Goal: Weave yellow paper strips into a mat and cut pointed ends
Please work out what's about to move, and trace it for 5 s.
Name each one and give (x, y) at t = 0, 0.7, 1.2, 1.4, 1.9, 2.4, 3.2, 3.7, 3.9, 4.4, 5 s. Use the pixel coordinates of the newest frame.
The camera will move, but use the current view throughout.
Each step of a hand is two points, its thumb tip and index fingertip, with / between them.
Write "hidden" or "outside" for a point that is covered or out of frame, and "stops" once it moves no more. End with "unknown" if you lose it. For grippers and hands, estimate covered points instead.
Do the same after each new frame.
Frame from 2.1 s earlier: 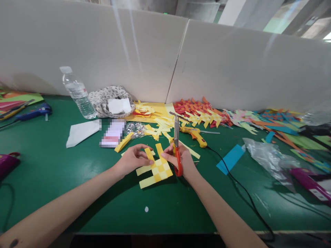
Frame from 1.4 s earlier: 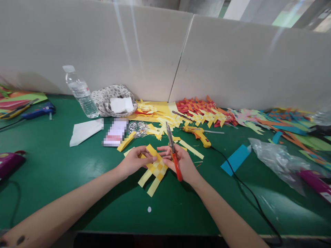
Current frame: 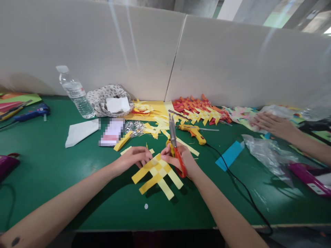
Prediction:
scissors with red and yellow handles: (174, 146) (181, 140) (174, 144) (168, 150) (172, 143) (164, 147) (161, 149) (161, 152) stops
yellow woven paper mat: (159, 169) (156, 152) (158, 173) (153, 175) (147, 145) (148, 143) (150, 146) (152, 148) stops
left hand: (151, 156)/(152, 161) (150, 148)/(147, 153) (154, 153)/(154, 160) (157, 161)/(153, 165) (141, 136)/(139, 137) (141, 135)/(139, 137) (144, 138)/(141, 141) (146, 142)/(144, 141) (146, 142)/(144, 143) stops
right hand: (160, 157)/(168, 152) (165, 145)/(174, 144) (162, 159)/(168, 152) (157, 163)/(165, 155) (163, 149)/(173, 150) (159, 154)/(167, 152) (156, 155)/(164, 151) (155, 159)/(164, 152) (155, 158)/(163, 152) (154, 159)/(165, 156) (154, 160)/(166, 158)

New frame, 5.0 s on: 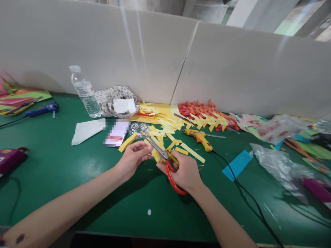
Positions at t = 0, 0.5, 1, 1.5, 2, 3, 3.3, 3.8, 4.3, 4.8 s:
scissors with red and yellow handles: (167, 158) (166, 157) (174, 153) (165, 155) stops
yellow woven paper mat: (158, 154) (159, 155) (159, 154) (152, 151) (154, 158) (155, 159) stops
right hand: (159, 164)/(171, 164) (159, 164)/(172, 164) (166, 158)/(176, 159) (159, 161)/(169, 157) (158, 164)/(167, 157) (160, 163)/(167, 159) (160, 164)/(167, 157) (160, 164)/(168, 159) (160, 164)/(169, 162) (160, 163)/(172, 166)

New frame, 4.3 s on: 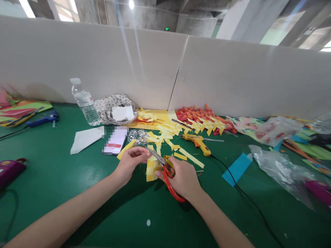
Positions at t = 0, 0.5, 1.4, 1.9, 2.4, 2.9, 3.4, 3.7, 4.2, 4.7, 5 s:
scissors with red and yellow handles: (164, 164) (163, 164) (177, 155) (167, 158) (164, 159) (164, 160) (165, 159) (164, 159) (164, 162) stops
yellow woven paper mat: (153, 168) (153, 167) (149, 163) (148, 163) (148, 163) (149, 163) (149, 163) (149, 164) (148, 165) stops
left hand: (151, 153)/(148, 154) (151, 153)/(148, 153) (147, 150)/(142, 151) (151, 153)/(148, 149) (151, 151)/(146, 151) stops
right hand: (157, 170)/(167, 168) (158, 169)/(170, 172) (168, 156)/(178, 159) (161, 164)/(170, 158) (159, 166)/(168, 157) (159, 167)/(168, 158) (160, 166)/(168, 158) (159, 166)/(167, 158) (156, 169)/(168, 167) (157, 169)/(171, 171) (157, 170)/(172, 172)

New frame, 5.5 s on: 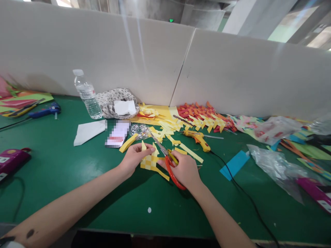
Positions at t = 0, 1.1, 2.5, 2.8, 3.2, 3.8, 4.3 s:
scissors with red and yellow handles: (167, 155) (165, 156) (191, 145) (187, 145) (188, 144) (178, 150) (174, 153)
yellow woven paper mat: (149, 161) (150, 159) (157, 160) (153, 145) (157, 140) (153, 144) (156, 142)
left hand: (155, 148)/(153, 149) (153, 145)/(152, 147) (160, 163)/(157, 153) (147, 139)/(152, 145) (141, 135)/(153, 142) (158, 153)/(150, 145) (158, 153)/(154, 149)
right hand: (161, 161)/(174, 164) (159, 163)/(169, 162) (173, 150)/(182, 150) (170, 153)/(178, 151) (171, 150)/(179, 150) (163, 156)/(172, 156) (161, 158)/(171, 159)

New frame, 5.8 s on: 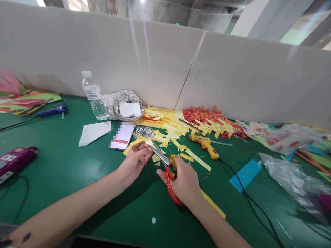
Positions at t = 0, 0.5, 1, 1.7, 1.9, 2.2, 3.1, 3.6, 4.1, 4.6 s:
scissors with red and yellow handles: (167, 163) (168, 163) (167, 164) (167, 165) (167, 165) (168, 166) (168, 166) (167, 164) (191, 153) (194, 153)
yellow woven paper mat: (146, 143) (147, 142) (146, 142) (146, 143) (147, 143) (147, 143) (146, 142) (146, 141) (165, 151) (171, 156)
left hand: (152, 148)/(146, 142) (152, 149)/(147, 143) (153, 151)/(148, 146) (154, 151)/(150, 145) (154, 152)/(150, 146) (154, 152)/(149, 146) (156, 150)/(153, 143) (155, 150)/(153, 141) (164, 170)/(163, 157) (165, 164)/(162, 160)
right hand: (159, 170)/(170, 165) (160, 170)/(170, 164) (159, 170)/(169, 165) (159, 171)/(170, 167) (159, 171)/(169, 166) (160, 172)/(169, 167) (159, 172)/(171, 173) (158, 171)/(174, 174) (183, 155)/(181, 164) (175, 159)/(185, 159)

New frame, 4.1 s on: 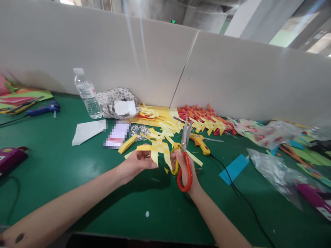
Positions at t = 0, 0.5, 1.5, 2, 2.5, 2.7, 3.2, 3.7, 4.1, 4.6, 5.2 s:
scissors with red and yellow handles: (183, 149) (186, 149) (180, 154) (172, 155) (163, 157) (163, 156) (162, 158) (162, 159) (162, 159) (161, 159) (187, 153)
yellow woven paper mat: (159, 147) (165, 152) (160, 154) (157, 150) (154, 152) (154, 154) (155, 157) (155, 157) (154, 156) (154, 156) (150, 148)
left hand: (157, 166)/(157, 153) (158, 160)/(156, 157) (155, 152)/(155, 151) (152, 150)/(150, 144) (149, 145)/(148, 147) (150, 145)/(148, 147) (150, 148)/(148, 149) (150, 148)/(149, 150) (150, 147)/(149, 149) (150, 147)/(148, 150) (145, 140)/(143, 141)
right hand: (176, 151)/(174, 160) (169, 155)/(177, 155) (168, 160)/(175, 158) (162, 162)/(168, 158) (159, 165)/(166, 159) (158, 164)/(166, 158) (154, 166)/(164, 159) (152, 167)/(165, 164) (153, 167)/(164, 166) (153, 166)/(167, 168) (175, 153)/(182, 155)

